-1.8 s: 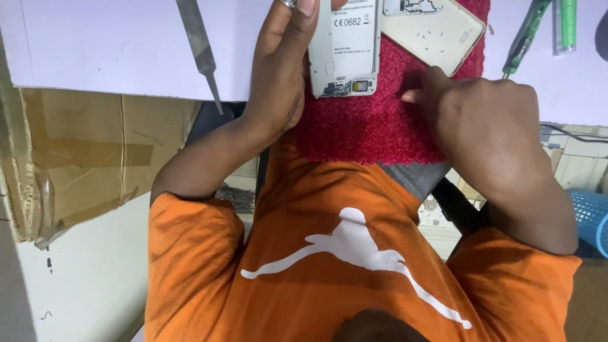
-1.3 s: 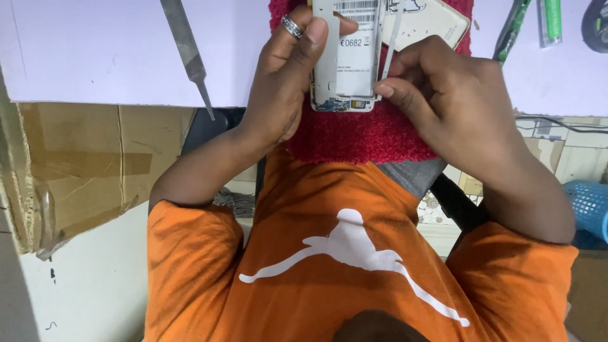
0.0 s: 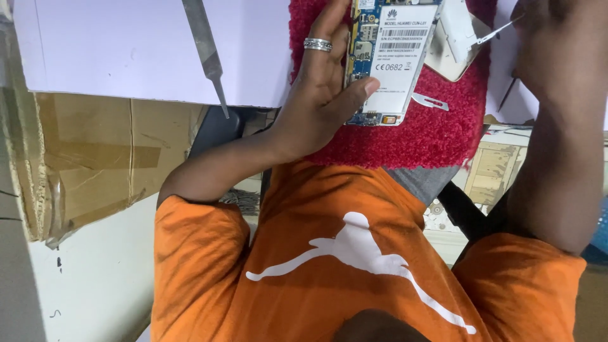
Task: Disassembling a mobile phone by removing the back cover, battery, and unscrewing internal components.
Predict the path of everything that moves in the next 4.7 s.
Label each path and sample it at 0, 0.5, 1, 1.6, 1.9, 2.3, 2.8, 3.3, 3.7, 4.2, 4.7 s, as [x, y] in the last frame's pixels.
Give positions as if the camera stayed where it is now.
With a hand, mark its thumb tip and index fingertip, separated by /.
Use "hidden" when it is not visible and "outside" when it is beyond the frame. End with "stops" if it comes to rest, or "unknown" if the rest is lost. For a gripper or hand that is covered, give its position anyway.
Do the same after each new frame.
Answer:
opened Huawei phone body: [390, 52] [399, 53] [405, 51] [383, 43] [384, 47] [387, 48] [354, 74] [341, 110] stops
white plastic inner phone frame: [458, 28] [458, 38] [458, 43] [429, 32] stops
left hand: [374, 81]/outside [379, 88]/[355, 1] [380, 90]/[361, 5] [379, 89]/outside [381, 102]/[360, 4] [375, 98]/[359, 10] [348, 70]/[366, 16] [347, 103]/[343, 89] [356, 110]/[354, 80] [353, 111]/[348, 89] [349, 111]/[362, 78]
right hand: outside/[524, 18] [520, 9]/[528, 17] outside [388, 111]/[418, 3] [362, 138]/[390, 22] [356, 120]/[399, 16] [357, 142]/[388, 83] [369, 108]/[378, 81] [373, 88]/[376, 73] [366, 81]/[365, 70] [369, 72]/[372, 68]

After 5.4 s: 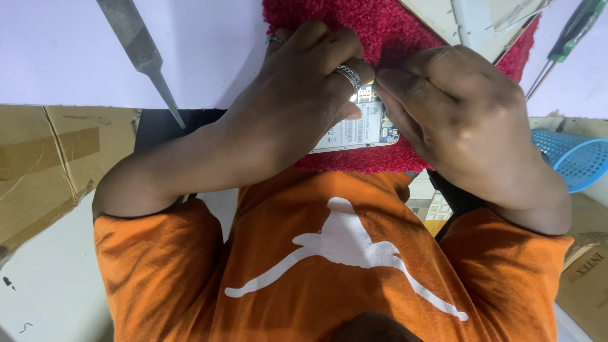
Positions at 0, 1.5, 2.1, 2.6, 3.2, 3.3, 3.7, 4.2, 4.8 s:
opened Huawei phone body: [344, 123] [408, 94] [406, 99] stops
left hand: [353, 112]/[362, 78] [382, 106]/[350, 57] [362, 79]/[370, 48] [358, 74]/[361, 50] [361, 82]/[373, 44] [360, 82]/[374, 43] [360, 80]/[366, 45] stops
right hand: [377, 83]/[382, 74] [422, 74]/outside [427, 85]/[483, 6] [421, 88]/[476, 9] [426, 82]/outside stops

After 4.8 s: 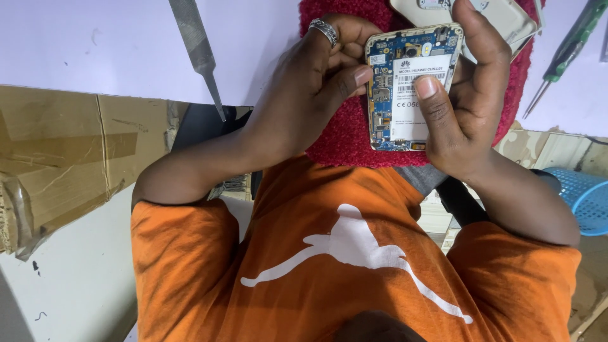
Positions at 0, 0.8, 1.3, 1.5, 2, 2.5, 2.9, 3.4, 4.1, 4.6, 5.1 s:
left hand: [370, 68]/[378, 42] [368, 71]/[378, 47] [368, 71]/[376, 45] [368, 72]/[375, 49] [357, 73]/[377, 48] [367, 72]/[376, 49] [369, 72]/[377, 49] [368, 72]/[373, 53] [370, 69]/[374, 48] [367, 74]/[375, 55] [372, 75]/[374, 51]
right hand: [426, 80]/[467, 12] [423, 80]/[461, 11] [424, 80]/[461, 12] [423, 80]/[459, 11] [423, 80]/[462, 11] [422, 80]/[461, 10] [422, 80]/[461, 13] [421, 81]/[458, 13] stops

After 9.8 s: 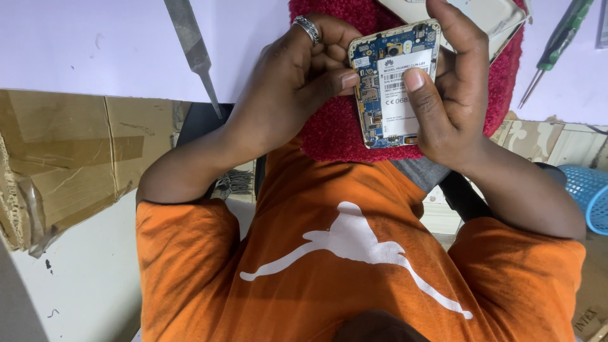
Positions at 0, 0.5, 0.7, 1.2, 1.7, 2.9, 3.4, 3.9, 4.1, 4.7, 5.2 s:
opened Huawei phone body: [394, 85] [395, 85] [394, 85] [392, 86] [395, 85] [394, 87] [393, 87] [392, 87] [394, 87] [431, 119] [434, 94]
left hand: [358, 74]/[359, 48] [355, 73]/[361, 51] [355, 75]/[360, 50] [353, 74]/[360, 51] [356, 73]/[356, 50] [353, 71]/[362, 47] [353, 71]/[358, 52] [353, 72]/[360, 52] [356, 73]/[360, 53] [440, 153]/[446, 93] [398, 126]/[401, 69]
right hand: [413, 72]/[437, 5] [413, 72]/[436, 5] [413, 72]/[437, 5] [412, 73]/[434, 6] [412, 73]/[435, 7] [413, 69]/[439, 0] [412, 72]/[437, 1] [411, 74]/[437, 2] [413, 72]/[436, 2] [438, 88]/[393, 80] [498, 79]/[487, 80]

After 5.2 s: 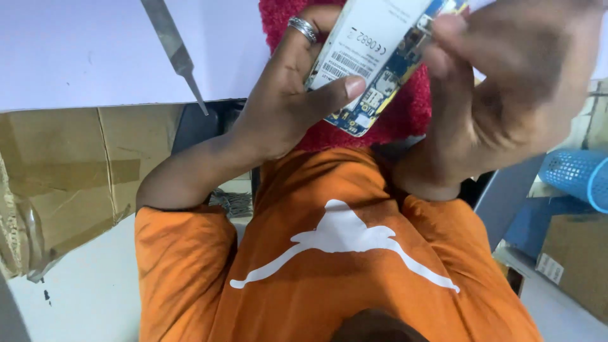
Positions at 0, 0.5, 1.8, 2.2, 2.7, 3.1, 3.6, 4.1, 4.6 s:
opened Huawei phone body: [385, 49] [337, 15] [363, 19] [382, 23] [399, 33] [339, 13] [340, 14] [355, 26] [353, 23]
left hand: [358, 83]/[353, 34] [323, 49]/outside [330, 61]/[315, 23] [336, 72]/[350, 47] [342, 78]/[357, 54] [332, 51]/[308, 6] [333, 51]/outside [337, 65]/[316, 22] [338, 62]/[312, 26]
right hand: [433, 25]/[425, 30] [362, 77]/[379, 74] [365, 61]/[376, 64] [369, 62]/[379, 63] [364, 62]/[373, 67] [372, 56]/[375, 56] [368, 49]/[377, 54] [373, 54]/[383, 59] [374, 55]/[383, 59]

